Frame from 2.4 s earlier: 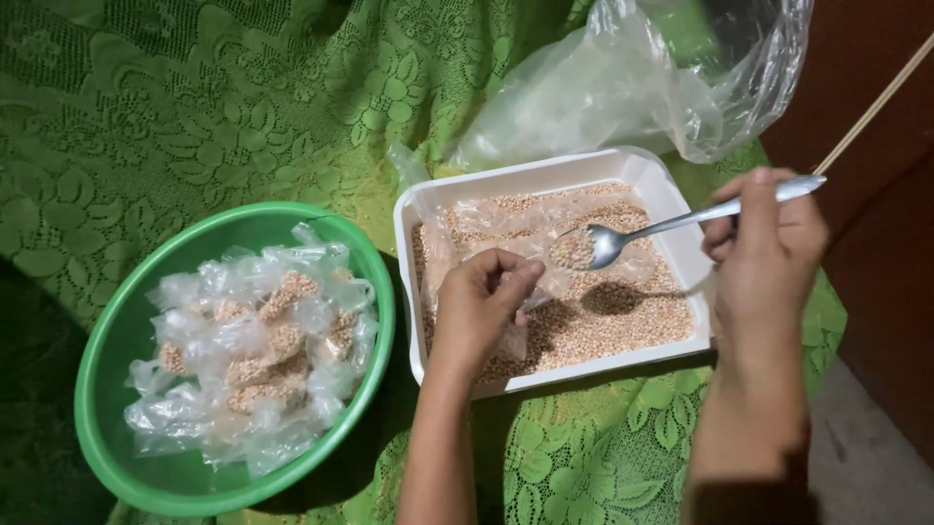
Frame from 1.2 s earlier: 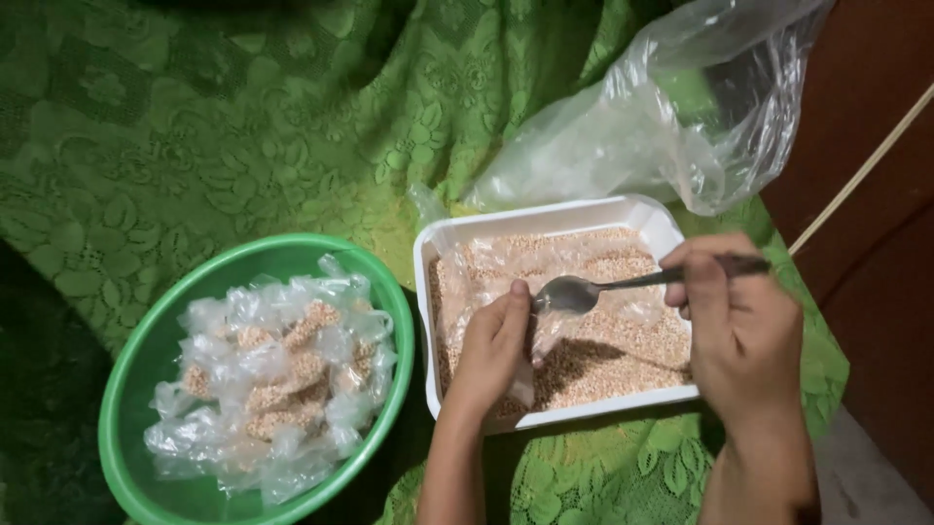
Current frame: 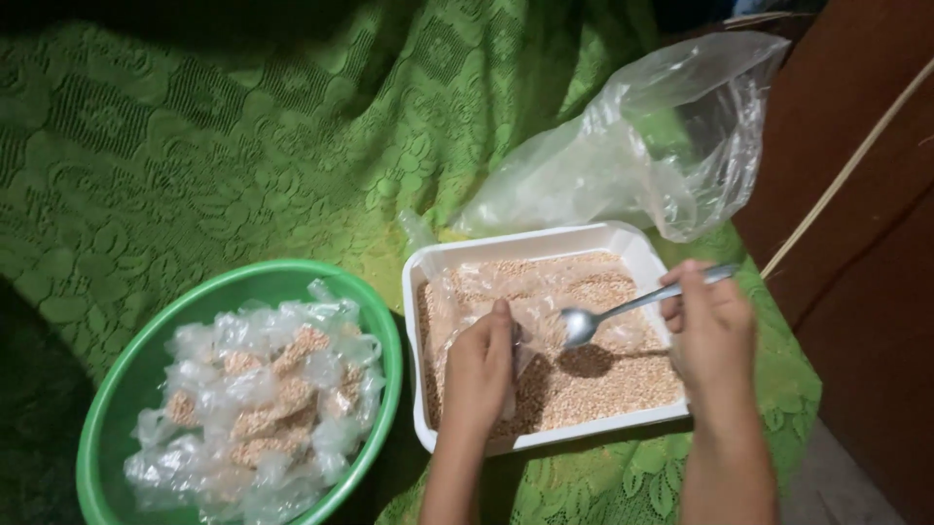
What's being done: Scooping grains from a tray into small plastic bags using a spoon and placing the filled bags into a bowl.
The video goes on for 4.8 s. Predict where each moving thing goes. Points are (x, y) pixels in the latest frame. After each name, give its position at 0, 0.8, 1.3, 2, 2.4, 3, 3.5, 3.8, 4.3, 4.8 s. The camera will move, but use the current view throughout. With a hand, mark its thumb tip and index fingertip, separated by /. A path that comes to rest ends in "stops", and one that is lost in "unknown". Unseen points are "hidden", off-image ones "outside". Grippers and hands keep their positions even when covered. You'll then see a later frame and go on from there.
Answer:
metal spoon: (642, 302) (620, 292) (578, 326) stops
small clear plastic bag: (528, 343) (509, 352) (504, 330) (597, 324) (563, 344) (621, 339) (537, 338) (535, 349) (517, 315) (535, 323)
left hand: (503, 305)/(526, 350) (487, 301)/(519, 319) (501, 291)/(509, 286) (546, 361)/(564, 352) (553, 359)/(573, 351) (549, 332)/(547, 351) (493, 311)/(496, 306) (543, 328)/(541, 321) (518, 311)/(517, 303) (540, 328)/(537, 330)
right hand: (689, 272)/(663, 283) (675, 267)/(656, 274) (619, 281)/(642, 247) (655, 279)/(666, 275) (594, 305)/(595, 301) (717, 295)/(733, 293) (618, 346)/(599, 335) (557, 313)/(547, 298) (519, 339)/(522, 329) (548, 307)/(550, 302)

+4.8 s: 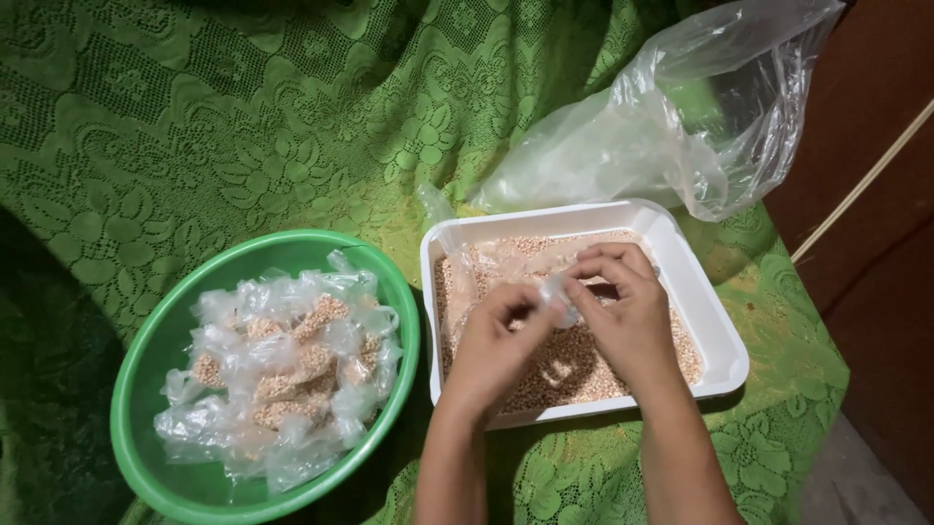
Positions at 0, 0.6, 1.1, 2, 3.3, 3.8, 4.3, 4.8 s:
metal spoon: (605, 290) (605, 290) (605, 290) hidden (602, 287) (613, 266) (663, 276) (658, 286)
small clear plastic bag: (555, 296) (294, 262) stops
small clear plastic bag: (452, 255) (452, 255) (522, 258) (560, 285) (508, 338) (499, 346) (523, 357) (539, 358)
left hand: (560, 301)/(556, 303) (441, 274)/(423, 252) (524, 334)/(554, 302) (544, 291)/(550, 290) (490, 268)/(513, 285) (469, 269)/(500, 322) (510, 279)/(517, 353) (517, 283)/(517, 349)
right hand: (568, 282)/(571, 276) (541, 294)/(538, 285) (567, 267)/(547, 262) (554, 305)/(571, 245) (623, 299)/(635, 271) (644, 254)/(626, 257) (738, 246)/(715, 255) (718, 249)/(691, 260)

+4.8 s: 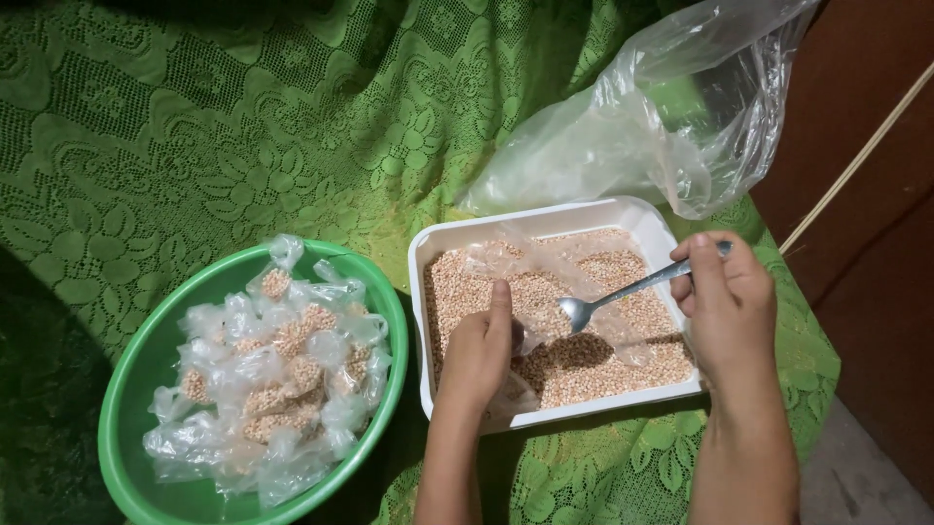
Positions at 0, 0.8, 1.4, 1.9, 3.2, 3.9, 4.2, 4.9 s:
metal spoon: (642, 284) (672, 275) (663, 283) (648, 263) (642, 264) (592, 289) stops
small clear plastic bag: (518, 365) (515, 366) (523, 363) (513, 360) (525, 354) (565, 285) (596, 292) (644, 294)
left hand: (504, 286)/(506, 352) (519, 294)/(531, 331) (517, 288)/(522, 350) (468, 271)/(497, 326) (497, 278)/(518, 320) (545, 283)/(560, 245) (572, 328)/(582, 332) (561, 307)/(567, 322)
right hand: (702, 244)/(677, 256) (763, 233)/(740, 248) (746, 238)/(719, 250) (722, 248)/(695, 251) (717, 244)/(694, 247) (571, 287)/(569, 266) (641, 260)/(644, 261) (684, 270)/(701, 269)

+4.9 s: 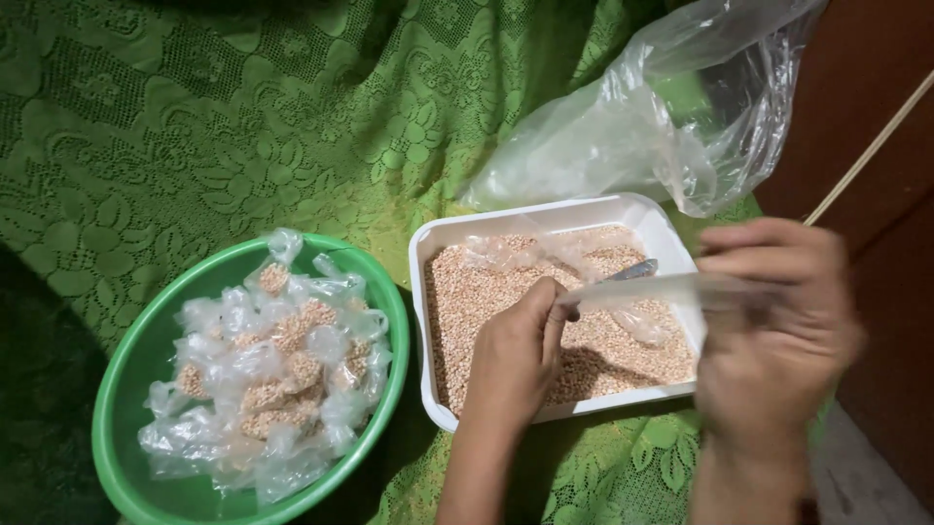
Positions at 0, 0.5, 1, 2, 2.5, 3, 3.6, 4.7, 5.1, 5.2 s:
metal spoon: (613, 279) (613, 279) (613, 279) (613, 279) (613, 279) (589, 290) (599, 290) (483, 332) (465, 339) (446, 343)
small clear plastic bag: (649, 292) (650, 284) (554, 323) (553, 279) (368, 263) (254, 341) stops
small clear plastic bag: (620, 309) (620, 309) (620, 309) (620, 309) (620, 309) (620, 309) (620, 309) (627, 281) (521, 286) (510, 294)
left hand: (565, 304)/(570, 320) (588, 314)/(568, 323) (511, 278)/(513, 277) (563, 310)/(552, 301) (406, 273)/(404, 284) (353, 288)/(303, 272) (559, 285)/(584, 285) (538, 296)/(559, 366) (517, 276)/(546, 269) (488, 273)/(518, 261)
right hand: (693, 268)/(710, 267) (746, 241)/(762, 244) (614, 353)/(600, 350) (565, 286)/(565, 275) (606, 280)/(610, 269) (617, 307)/(609, 302) (565, 351)/(551, 344) (680, 254)/(696, 240) (552, 380)/(542, 368) (553, 390)/(544, 374)

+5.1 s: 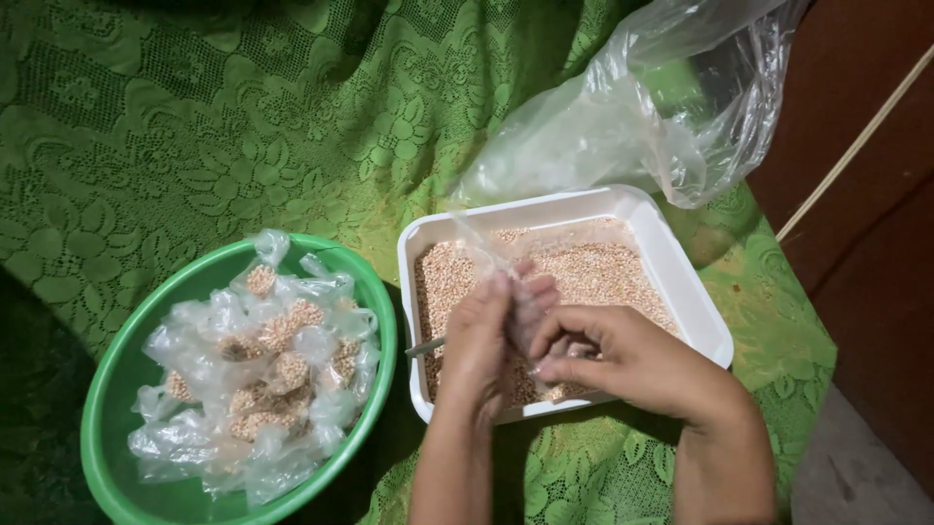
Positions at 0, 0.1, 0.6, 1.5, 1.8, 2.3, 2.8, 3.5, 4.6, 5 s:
metal spoon: (435, 344) (419, 348) (476, 329) (649, 269) (602, 275) (644, 264) (655, 260) (651, 259) (602, 270) (612, 299)
small clear plastic bag: (504, 284) (493, 292) (468, 350) (441, 402) (476, 383) (480, 400) (487, 406) (489, 404) (497, 422) (498, 423)
left hand: (504, 273)/(534, 265) (475, 270)/(505, 258) (344, 266)/(365, 260) (404, 289)/(425, 300) (496, 293)/(508, 304) (486, 272)/(508, 316) (490, 277)/(495, 335) (465, 272)/(510, 312) (487, 278)/(518, 342) (472, 271)/(514, 332)
right hand: (540, 378)/(530, 366) (541, 387)/(533, 371) (560, 303)/(550, 298) (663, 247)/(650, 257) (623, 250)/(603, 284) (656, 249)/(634, 273) (689, 232)/(651, 250) (672, 238)/(634, 266) (631, 240)/(600, 276) (620, 273)/(604, 302)

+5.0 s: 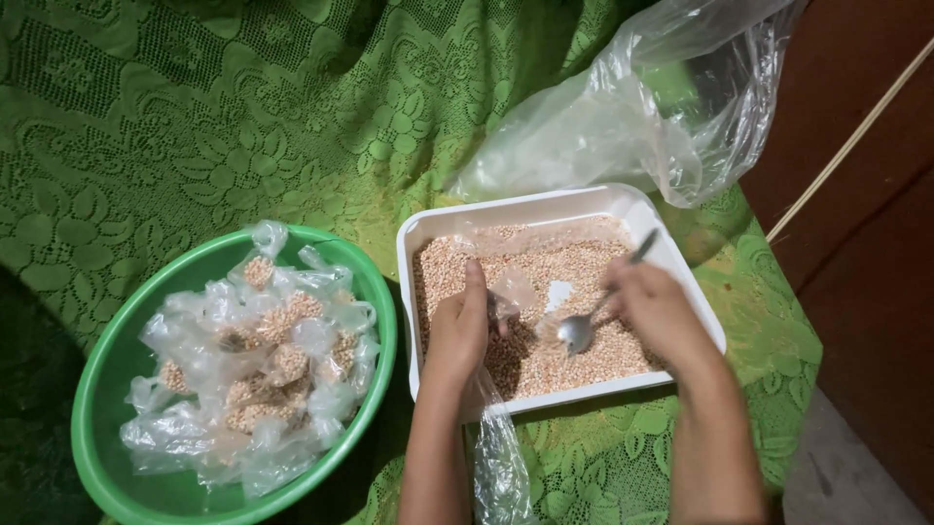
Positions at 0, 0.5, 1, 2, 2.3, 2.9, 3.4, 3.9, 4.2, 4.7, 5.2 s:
metal spoon: (607, 295) (652, 261) (649, 244) (570, 317) (570, 317) (570, 317) (570, 317) (570, 317) (570, 317) hidden hidden
small clear plastic bag: (493, 416) (495, 414) (493, 409) (634, 260) (558, 290) (651, 267) (637, 291) (588, 296) (547, 323) (509, 297) (565, 289)
left hand: (470, 265)/(510, 327) (485, 276)/(501, 350) (459, 259)/(509, 295) (532, 302)/(543, 322) (590, 326)/(572, 262) (548, 309)/(545, 321) (607, 334)/(599, 308) (508, 277)/(499, 284) (541, 296)/(536, 297) (495, 266)/(496, 261) (576, 310)/(562, 305)
right hand: (615, 269)/(598, 298) (687, 231)/(648, 252) (670, 222)/(635, 244) (714, 219)/(714, 229) (593, 271)/(588, 260) (761, 233)/(771, 244) (684, 259)/(708, 261) (695, 277)/(689, 255) (561, 305)/(550, 291) (505, 329)/(511, 301) (566, 274)/(566, 263)

